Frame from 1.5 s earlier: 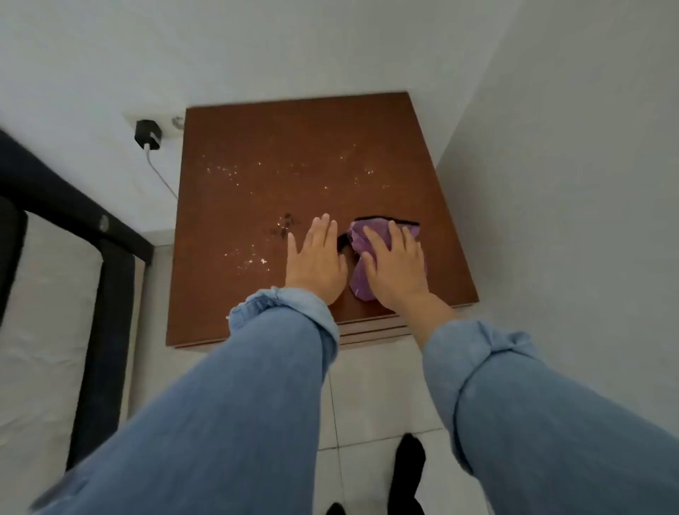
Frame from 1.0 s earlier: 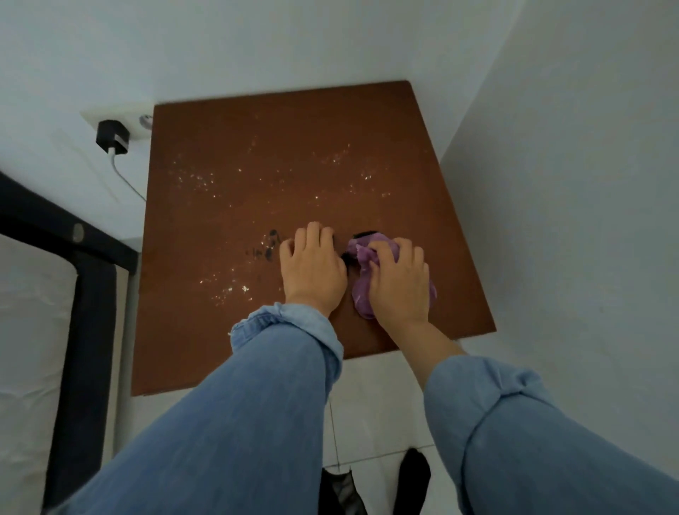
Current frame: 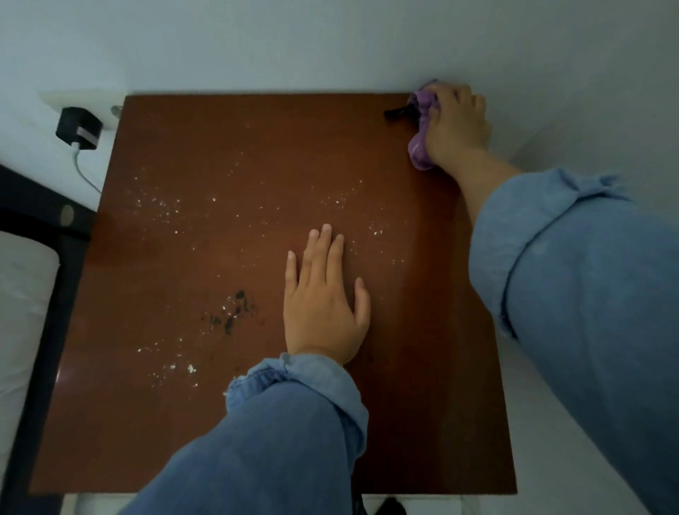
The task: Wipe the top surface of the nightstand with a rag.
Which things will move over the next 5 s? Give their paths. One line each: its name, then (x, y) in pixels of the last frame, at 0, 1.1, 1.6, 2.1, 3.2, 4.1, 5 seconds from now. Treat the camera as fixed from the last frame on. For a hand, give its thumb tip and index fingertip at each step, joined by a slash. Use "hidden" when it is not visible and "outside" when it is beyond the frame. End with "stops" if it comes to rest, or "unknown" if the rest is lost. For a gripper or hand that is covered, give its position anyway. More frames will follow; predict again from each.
purple rag with black trim: (433, 124) (441, 280) (443, 279) (458, 394) (426, 249) (363, 132) (387, 279)
left hand: (358, 276)/(337, 235) (360, 276)/(332, 230) (370, 337)/(353, 285) (365, 337)/(352, 287) (333, 279)/(318, 231) (316, 262)/(298, 217) (308, 340)/(299, 282)
right hand: (437, 112)/(431, 95) (409, 280)/(404, 256) (408, 273)/(400, 244) (422, 400)/(407, 375) (429, 229)/(420, 211) (334, 125)/(322, 110) (354, 273)/(342, 245)

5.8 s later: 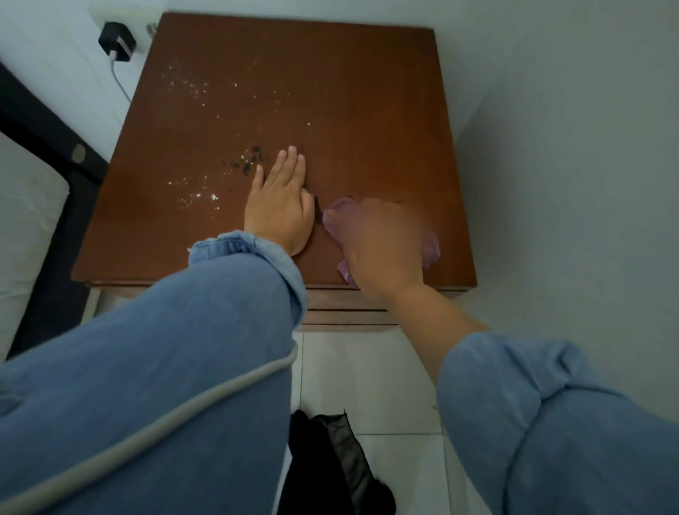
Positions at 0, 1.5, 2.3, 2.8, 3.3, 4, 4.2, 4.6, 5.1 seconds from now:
purple rag with black trim: (379, 240) (352, 49) (315, 59) (328, 102) (329, 103) (323, 234) (325, 247) (319, 247) (321, 311)
left hand: (301, 187)/(298, 151) (281, 115)/(279, 86) (267, 114)/(266, 88) (280, 111)/(277, 90) (261, 196)/(259, 159) (259, 198)/(258, 159) (258, 199)/(256, 158) (229, 235)/(226, 193) (232, 241)/(226, 199)
right hand: (348, 236)/(337, 217) (353, 17)/(349, 13) (290, 52)/(282, 43) (301, 97)/(292, 80) (301, 94)/(295, 79) (288, 236)/(284, 214) (290, 249)/(288, 228) (284, 245)/(275, 216) (294, 318)/(279, 287)

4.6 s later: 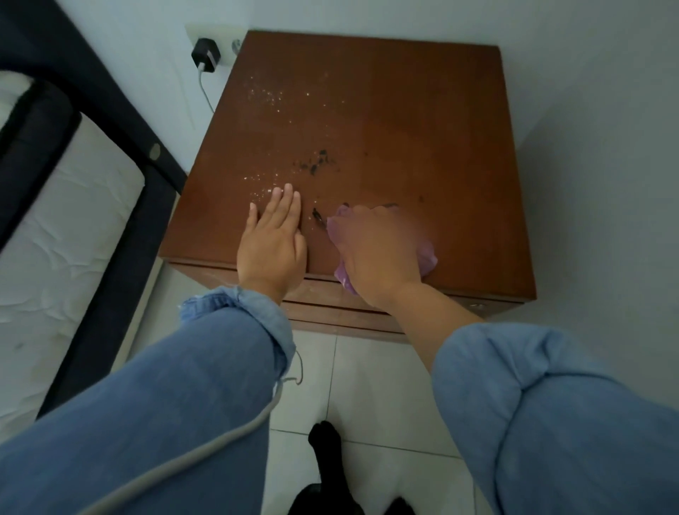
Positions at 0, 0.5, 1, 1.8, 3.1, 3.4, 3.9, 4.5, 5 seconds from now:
purple rag with black trim: (378, 246) (376, 307) (370, 109) (361, 54) (337, 121) (321, 186) (318, 281) (338, 135) (347, 69)
left hand: (297, 229)/(295, 191) (298, 234)/(295, 196) (295, 140)/(294, 108) (296, 127)/(296, 102) (260, 198)/(262, 166) (257, 203)/(260, 169) (254, 199)/(259, 166) (258, 160)/(255, 124) (260, 118)/(261, 93)
right hand: (345, 241)/(338, 215) (349, 311)/(338, 280) (374, 83)/(370, 66) (343, 44)/(343, 35) (318, 118)/(314, 101) (298, 190)/(292, 166) (300, 280)/(289, 267) (339, 111)/(342, 96) (335, 53)/(344, 43)

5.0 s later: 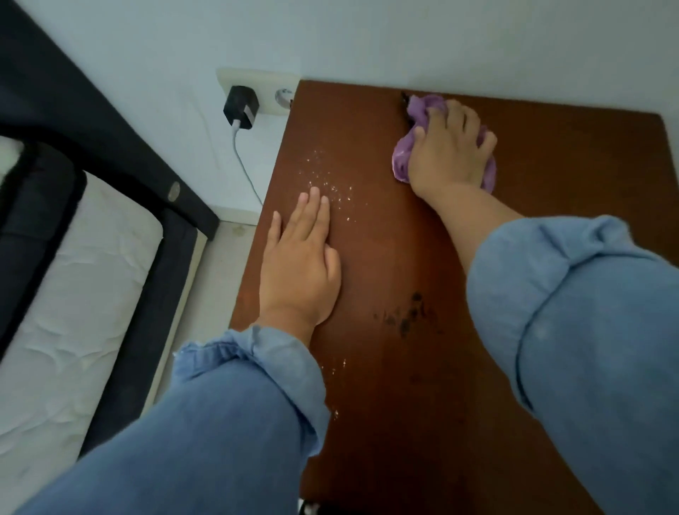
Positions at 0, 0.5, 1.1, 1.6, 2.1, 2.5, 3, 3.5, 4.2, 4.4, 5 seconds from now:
purple rag with black trim: (437, 145) (417, 112) (374, 214) (371, 211) (363, 335) (351, 428) (350, 486) (355, 358) (374, 140) (353, 109) (323, 201)
left hand: (326, 241)/(324, 192) (329, 238)/(326, 189) (330, 239)/(323, 189) (282, 405)/(280, 334) (271, 408)/(268, 328) (259, 399)/(248, 341) (251, 412)/(228, 360) (261, 375)/(244, 318) (286, 285)/(283, 228) (286, 281)/(281, 226) (280, 283)/(273, 224)
right hand: (425, 127)/(435, 109) (396, 98)/(400, 91) (344, 203)/(341, 184) (344, 203)/(346, 186) (327, 333)/(326, 303) (315, 432)/(312, 395) (310, 493)/(306, 457) (356, 332)/(348, 313) (349, 125)/(361, 111) (331, 97)/(335, 90) (294, 199)/(285, 179)

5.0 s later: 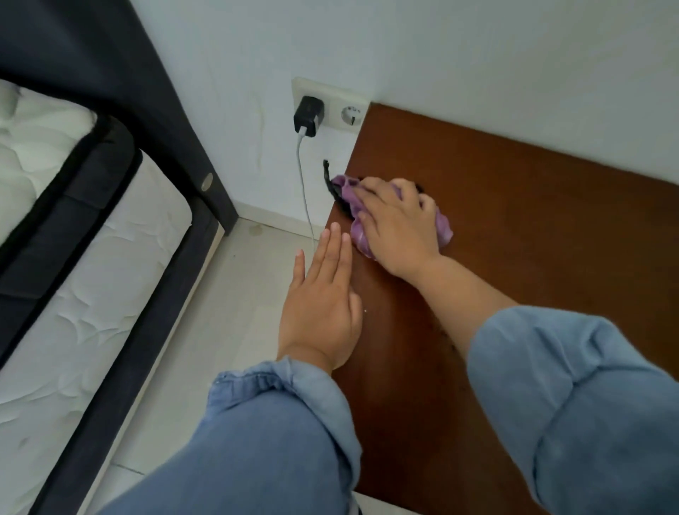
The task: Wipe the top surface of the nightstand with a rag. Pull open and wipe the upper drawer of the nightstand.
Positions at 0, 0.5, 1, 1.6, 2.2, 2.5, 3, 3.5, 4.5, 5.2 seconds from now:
purple rag with black trim: (389, 216) (390, 245) (385, 255) (367, 350) (359, 338) (349, 414) outside outside outside outside
left hand: (352, 287)/(346, 231) (346, 313)/(337, 250) (317, 374)/(298, 304) (313, 386)/(295, 308) (280, 396)/(260, 321) (271, 382)/(283, 324) (266, 432)/(283, 384) (303, 492)/(230, 441) (338, 483)/(254, 428) (317, 498)/(233, 463)
right hand: (364, 209)/(355, 190) (362, 240)/(352, 216) (356, 247)/(346, 226) (319, 359)/(306, 322) (327, 331)/(320, 301) (292, 411)/(284, 370) outside/(299, 508) outside outside outside

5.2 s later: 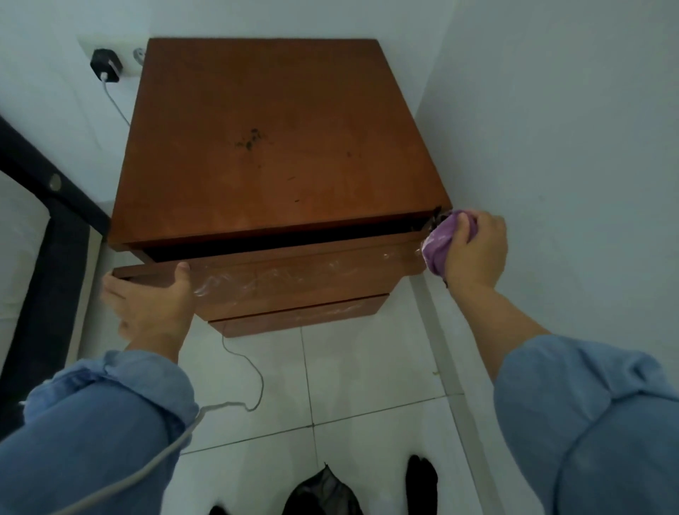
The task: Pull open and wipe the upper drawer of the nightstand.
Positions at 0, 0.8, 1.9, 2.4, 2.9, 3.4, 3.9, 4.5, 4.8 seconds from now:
purple rag with black trim: (446, 243) (363, 270) (228, 293) (163, 301) (243, 318) (281, 287) (226, 287) (354, 321) (354, 309)
wooden nightstand drawer with keyhole: (292, 277) (292, 279) (288, 284) (280, 288) (284, 282) (290, 281) (284, 279) (290, 274) (292, 273)
left hand: (183, 264)/(111, 272) (209, 288)/(177, 253) (125, 311)/(124, 267) (90, 292)/(110, 261) (148, 325)/(121, 278) (176, 330)/(150, 275) (157, 322)/(148, 267) (227, 345)/(219, 285) (240, 324)/(231, 271)
right hand: (466, 215)/(461, 212) (359, 246)/(355, 235) (212, 281)/(197, 259) (146, 306)/(116, 272) (229, 307)/(220, 291) (259, 277)/(244, 249) (204, 298)/(179, 259) (344, 300)/(345, 258) (348, 284)/(346, 246)

